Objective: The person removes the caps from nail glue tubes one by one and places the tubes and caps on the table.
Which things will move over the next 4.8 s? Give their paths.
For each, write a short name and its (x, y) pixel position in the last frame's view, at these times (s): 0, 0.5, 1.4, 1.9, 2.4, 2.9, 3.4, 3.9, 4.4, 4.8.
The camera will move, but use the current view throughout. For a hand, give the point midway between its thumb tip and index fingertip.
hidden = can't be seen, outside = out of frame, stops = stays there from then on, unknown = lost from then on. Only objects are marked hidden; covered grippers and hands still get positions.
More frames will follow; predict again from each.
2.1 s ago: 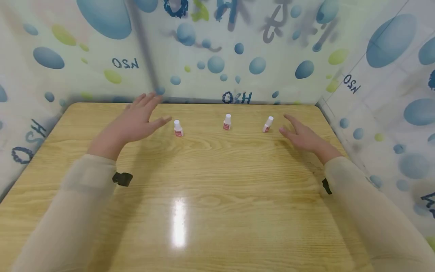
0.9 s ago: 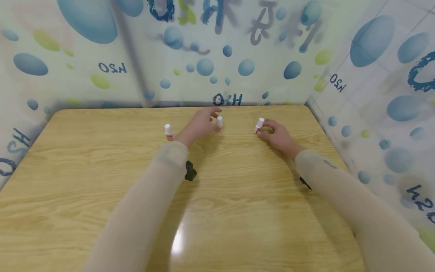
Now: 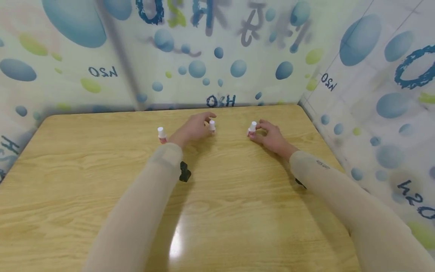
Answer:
left hand: (212, 123) (246, 119) (251, 124) stops

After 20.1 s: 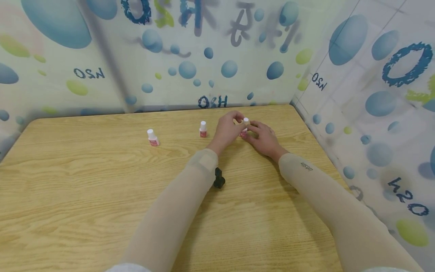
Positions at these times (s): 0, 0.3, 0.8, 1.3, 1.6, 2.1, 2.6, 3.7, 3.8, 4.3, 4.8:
white glue cap with brush: (246, 121) (246, 121) (245, 121) (244, 118) (242, 115) (238, 112) (240, 108) (236, 112) (235, 112) (236, 118) (234, 129)
left hand: (242, 121) (242, 121) (242, 120) (242, 117) (242, 114) (236, 110) (234, 108) (233, 110) (233, 112) (234, 119) (231, 131)

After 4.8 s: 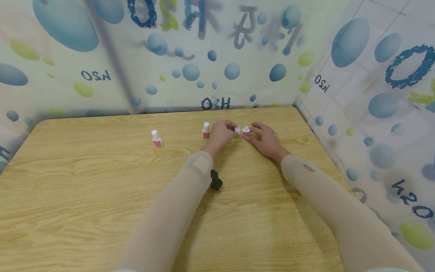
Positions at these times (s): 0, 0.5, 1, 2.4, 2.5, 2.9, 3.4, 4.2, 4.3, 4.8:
small nail glue bottle with pink label: (206, 131) (206, 131) (206, 131) (206, 131) (206, 131) (206, 131) (206, 133) (199, 136) stops
left hand: (234, 132) (233, 135) (233, 137) (222, 150) (216, 153) (195, 138) (202, 122) (196, 130) stops
right hand: (243, 133) (243, 134) (243, 133) (248, 123) (245, 118) (216, 120) (202, 133) (194, 140) stops

